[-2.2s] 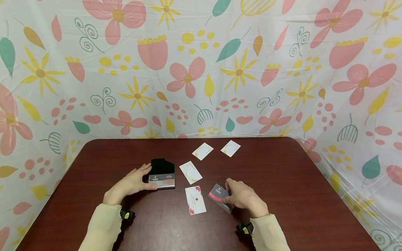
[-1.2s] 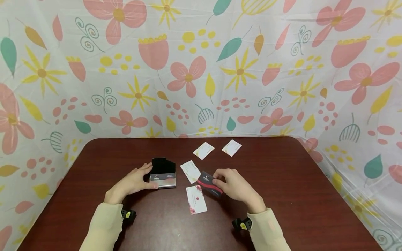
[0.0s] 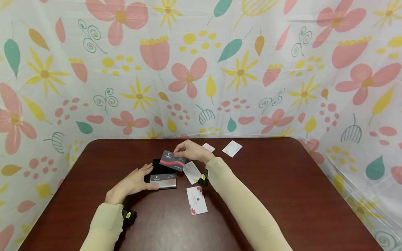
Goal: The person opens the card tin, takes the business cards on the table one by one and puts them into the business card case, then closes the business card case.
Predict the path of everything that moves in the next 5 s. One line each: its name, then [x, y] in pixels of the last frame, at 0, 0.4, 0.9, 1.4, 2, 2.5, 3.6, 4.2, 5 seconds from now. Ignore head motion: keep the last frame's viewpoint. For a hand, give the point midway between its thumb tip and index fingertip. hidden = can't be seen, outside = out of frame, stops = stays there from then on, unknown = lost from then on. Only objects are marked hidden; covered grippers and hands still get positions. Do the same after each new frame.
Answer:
dark gray business card with red stripe: [173, 161] [165, 165] [164, 172] [164, 176] stops
right hand: [180, 156] [172, 160] [170, 167] [170, 172] [170, 176] [170, 177] [222, 144] [240, 144] [241, 148]

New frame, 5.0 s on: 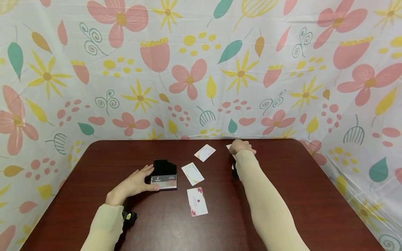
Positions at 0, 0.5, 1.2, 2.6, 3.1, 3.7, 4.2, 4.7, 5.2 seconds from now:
white business card with yellow corners: [233, 151] [233, 152] [230, 149] [188, 154] [169, 162] [165, 171] [164, 174] [164, 177] [164, 179]
right hand: [242, 149] [243, 146] [239, 146] [196, 150] [175, 156] [171, 163] [169, 167] [169, 173] [170, 175]

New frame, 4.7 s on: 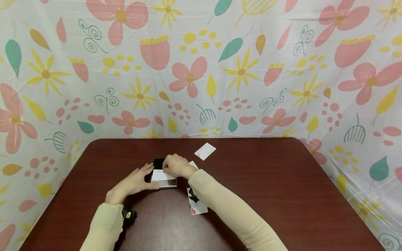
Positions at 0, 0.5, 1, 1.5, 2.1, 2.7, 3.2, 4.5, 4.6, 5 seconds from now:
white business card with yellow corners: [205, 151] [205, 151] [205, 151] [205, 151] [205, 151] [204, 152] [205, 153] [210, 158] stops
right hand: [169, 171] [170, 174] [168, 174] [178, 164] [212, 149] [212, 148] [211, 151] [214, 155] [216, 156] [219, 154]

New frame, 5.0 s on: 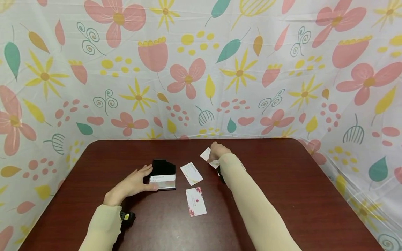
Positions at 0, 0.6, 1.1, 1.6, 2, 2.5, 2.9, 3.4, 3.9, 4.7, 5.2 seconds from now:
white business card with yellow corners: [210, 158] [211, 156] [211, 156] [199, 153] [186, 157] [171, 165] [164, 168] [163, 171] [163, 175] [162, 178] [163, 179]
right hand: [218, 155] [219, 156] [217, 152] [204, 147] [191, 151] [176, 158] [170, 161] [168, 164] [169, 169] [170, 174] [170, 176]

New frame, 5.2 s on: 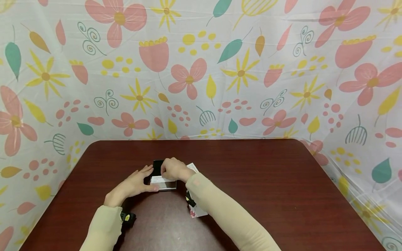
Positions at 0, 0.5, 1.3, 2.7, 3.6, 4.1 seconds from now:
right hand: [170, 176] [169, 176] [201, 166] [203, 172] [211, 167] [205, 159]

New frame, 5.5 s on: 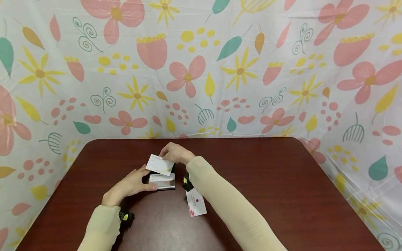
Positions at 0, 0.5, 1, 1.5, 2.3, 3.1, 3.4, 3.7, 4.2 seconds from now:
white business card with yellow corners: [160, 165] [161, 169] [163, 173] [162, 176] stops
right hand: [168, 158] [169, 162] [170, 166] [168, 171] [164, 173] [167, 172] [178, 164] [196, 167] [206, 185]

